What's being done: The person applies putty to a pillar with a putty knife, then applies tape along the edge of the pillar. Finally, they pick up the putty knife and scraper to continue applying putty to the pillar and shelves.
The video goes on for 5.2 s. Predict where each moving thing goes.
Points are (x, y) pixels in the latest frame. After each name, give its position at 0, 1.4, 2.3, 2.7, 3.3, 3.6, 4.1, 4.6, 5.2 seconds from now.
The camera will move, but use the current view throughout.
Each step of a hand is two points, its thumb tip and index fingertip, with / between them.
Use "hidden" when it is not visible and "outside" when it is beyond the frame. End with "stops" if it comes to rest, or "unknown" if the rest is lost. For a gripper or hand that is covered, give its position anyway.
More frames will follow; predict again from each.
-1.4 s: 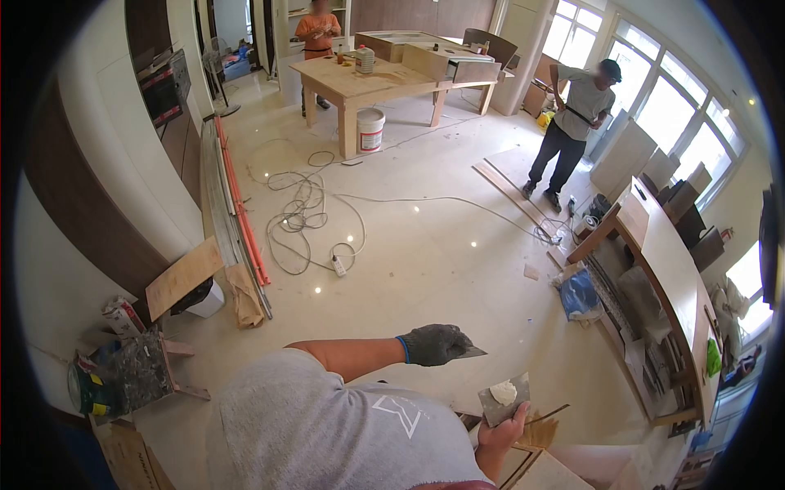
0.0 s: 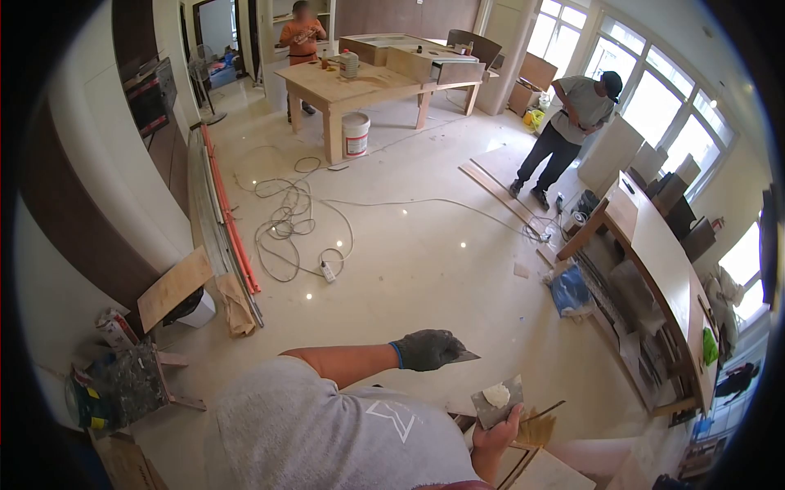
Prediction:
metal putty knife: (465, 355) (467, 355) (474, 358) (477, 365) (528, 410) (529, 454) outside outside outside
wide scraper with putty: (498, 401) (499, 398) (504, 402) (504, 408) (510, 466) outside outside outside outside
left hand: (455, 355)/(460, 350) (459, 353)/(462, 348) (467, 357)/(471, 351) (471, 361)/(476, 357) (518, 405)/(521, 406) (529, 448)/(533, 448) outside outside outside
right hand: (500, 406)/(509, 394) (509, 405)/(506, 394) (526, 407)/(516, 392) (530, 414)/(521, 399) (532, 479)/(530, 463) outside outside outside outside

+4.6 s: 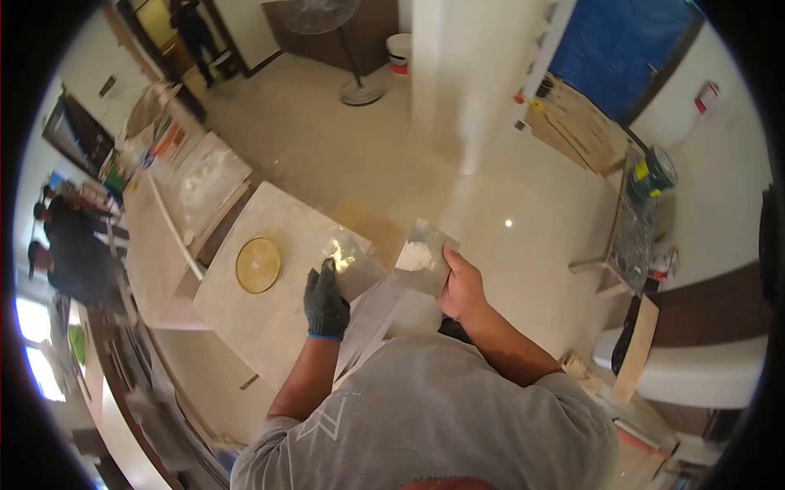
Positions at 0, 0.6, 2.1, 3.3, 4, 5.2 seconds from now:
metal putty knife: (350, 263) (556, 169) outside (532, 1) stops
wide scraper with putty: (424, 258) (574, 193) outside stops
roll of masking tape: hidden hidden (534, 23) (517, 34) (545, 84) (535, 157)
left hand: (327, 262)/(332, 252) (550, 181)/(545, 171) (522, 83)/(514, 85) (534, 91)/(527, 94) (559, 68)/(549, 67) (568, 141)/(561, 149)
right hand: (450, 244)/(430, 241) (586, 199)/(571, 187) outside (519, 35)/(518, 33) (559, 65)/(554, 69) (557, 124)/(552, 131)

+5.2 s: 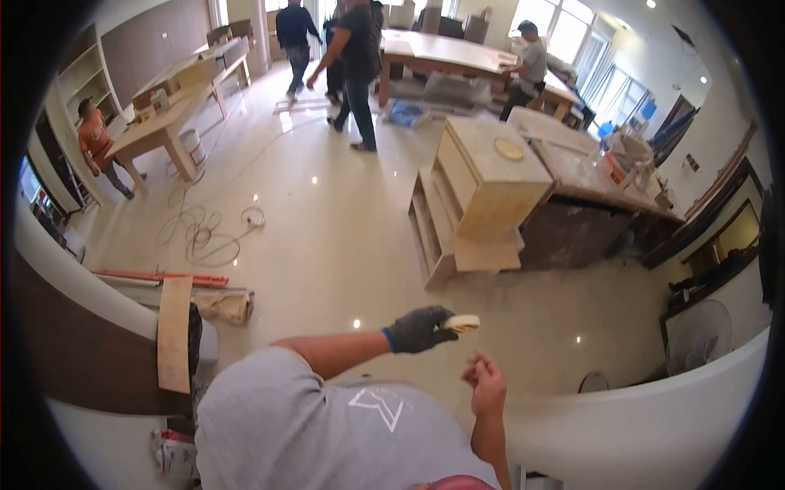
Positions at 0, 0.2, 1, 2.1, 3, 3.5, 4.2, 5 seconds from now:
roll of masking tape: (461, 323) (456, 348) (463, 348) (466, 331) (444, 325) (461, 317) (475, 327) (483, 441)
left hand: (455, 337)/(454, 323) (449, 353)/(451, 343) (450, 344)/(450, 339) (452, 350)/(448, 336) (424, 342)/(424, 329) (442, 338)/(447, 319) (465, 320)/(473, 310) (509, 445)/(507, 442)
right hand: (477, 362)/(474, 355) (470, 360)/(474, 351) (474, 355)/(478, 348) (505, 365)/(500, 371) (453, 338)/(464, 319) (475, 322)/(475, 310) (496, 328)/(494, 320) (514, 464)/(513, 460)

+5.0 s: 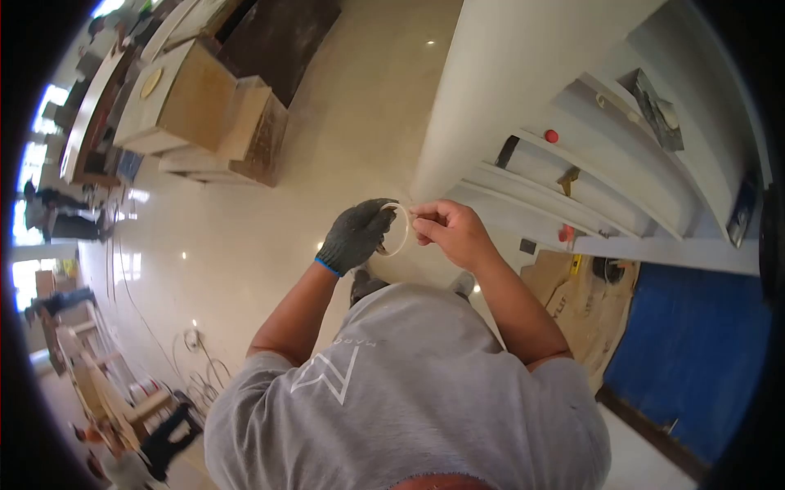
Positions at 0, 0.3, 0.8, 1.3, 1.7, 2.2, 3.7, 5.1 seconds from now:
roll of masking tape: (391, 228) (480, 250) (509, 201) (518, 182) (517, 184) (480, 206) (493, 159) (494, 162)
left hand: (389, 214)/(392, 209) (473, 242)/(464, 237) (453, 152)/(426, 131) (473, 139)/(448, 121) (464, 197)/(450, 184) (482, 217)/(482, 211) (494, 179)/(488, 155) (492, 176)/(487, 149)
right hand: (416, 221)/(415, 218) (502, 235)/(499, 238) (518, 190)/(518, 189) (533, 173)/(530, 172) (531, 174)/(528, 172) (492, 192)/(490, 191) (504, 146)/(509, 131) (507, 140)/(510, 129)

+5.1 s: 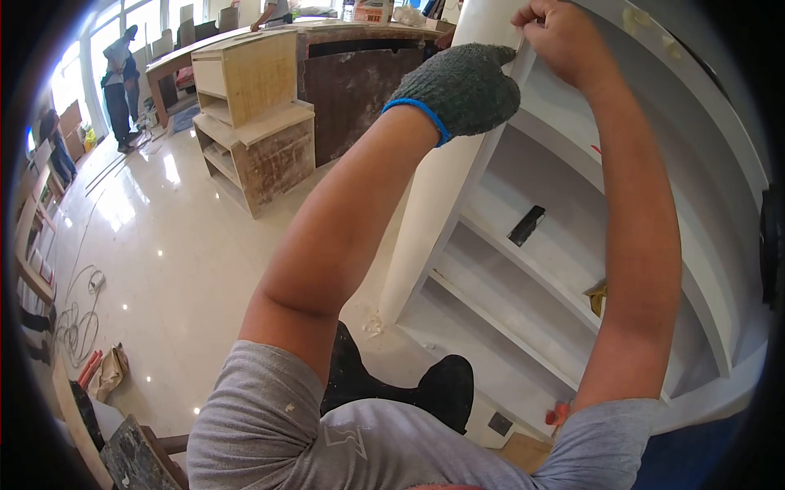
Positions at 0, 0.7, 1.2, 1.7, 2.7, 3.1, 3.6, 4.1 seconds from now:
roll of masking tape: (505, 70) (461, 139) (437, 217) stops
left hand: (501, 85)/(497, 61) (470, 151)/(459, 109) (435, 194)/(429, 189) (454, 191)/(443, 199) (453, 184)/(443, 197) (451, 186)/(442, 197) stops
right hand: (521, 30)/(527, 29) (514, 38)/(542, 31) (515, 41)/(543, 34) (515, 40)/(543, 33) (517, 40)/(541, 30) (512, 40)/(527, 38) (499, 87)/(536, 62) (483, 104)/(528, 94)

